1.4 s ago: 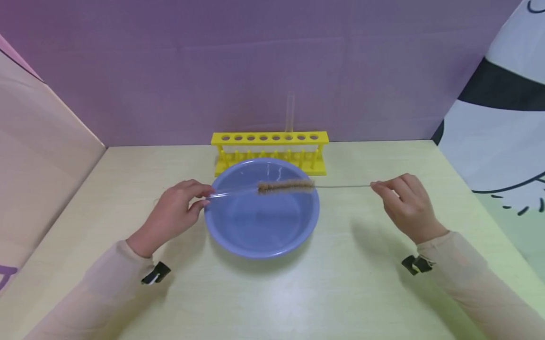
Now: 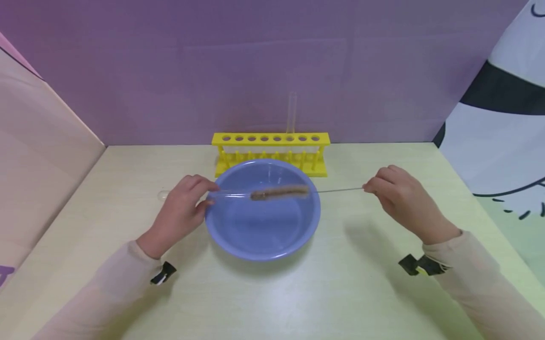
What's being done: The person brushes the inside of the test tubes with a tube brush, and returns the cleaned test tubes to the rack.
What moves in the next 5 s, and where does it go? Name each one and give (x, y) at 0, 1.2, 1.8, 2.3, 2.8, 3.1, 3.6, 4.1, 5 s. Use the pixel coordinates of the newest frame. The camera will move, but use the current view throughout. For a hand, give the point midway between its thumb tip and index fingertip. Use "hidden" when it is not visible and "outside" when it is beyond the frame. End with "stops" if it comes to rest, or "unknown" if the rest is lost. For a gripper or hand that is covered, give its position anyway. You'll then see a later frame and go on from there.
clear glass test tube: (210, 195) (211, 194) (211, 194) (215, 195) (217, 196) (219, 197) (222, 197) (227, 196) (233, 194)
wire tube brush with brown bristles: (308, 192) (298, 193) (291, 193) (285, 194) (281, 194) (278, 195) (276, 195) (271, 195) (267, 195)
left hand: (216, 196) (216, 195) (219, 195) (222, 196) (225, 198) (225, 198) (228, 198) (234, 197) (241, 196)
right hand: (370, 191) (354, 196) (347, 195) (344, 196) (344, 191) (338, 192) (333, 194) (330, 192) (322, 197)

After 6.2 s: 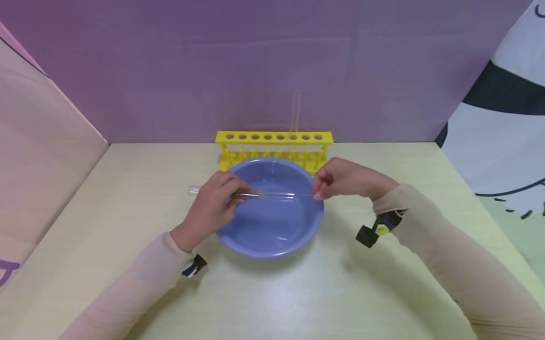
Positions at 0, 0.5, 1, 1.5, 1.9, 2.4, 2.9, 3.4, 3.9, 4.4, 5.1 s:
wire tube brush with brown bristles: (260, 195) (255, 194) (249, 194) (248, 193) (248, 194) (247, 193) (250, 189) (257, 189) (262, 189) (269, 188) (274, 189)
left hand: (248, 196) (249, 196) (251, 196) (253, 195) (254, 196) (255, 195) stops
right hand: (317, 197) (311, 198) (303, 197) (303, 196) (307, 194) (309, 193) (314, 188) (319, 186) (325, 183) (335, 183) (332, 190)

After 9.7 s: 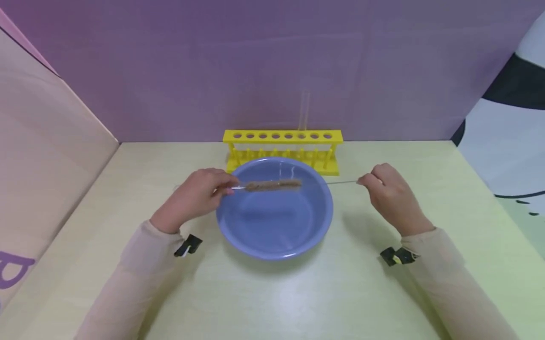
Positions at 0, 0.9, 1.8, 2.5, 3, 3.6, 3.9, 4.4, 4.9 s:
clear glass test tube: (226, 188) (224, 189) (221, 187) (219, 185) (218, 186) (216, 187) (214, 188) (210, 187) (203, 187)
wire tube brush with brown bristles: (302, 184) (312, 181) (309, 184) (309, 189) (312, 191) (312, 192) (313, 191) (315, 192) (321, 191)
left hand: (237, 189) (235, 189) (227, 190) (224, 190) (223, 190) (223, 189) (222, 189) (215, 188) (210, 187)
right hand: (366, 179) (376, 177) (367, 184) (366, 195) (369, 198) (368, 198) (370, 197) (373, 199) (377, 200)

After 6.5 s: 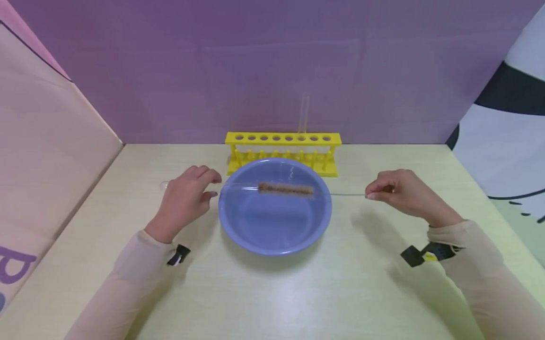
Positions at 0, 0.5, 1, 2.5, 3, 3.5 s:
wire tube brush with brown bristles: (314, 192) (314, 189) (314, 186) (305, 188) (300, 189) (297, 190)
right hand: (368, 197) (366, 192) (367, 188) (363, 190) (357, 193) (354, 193)

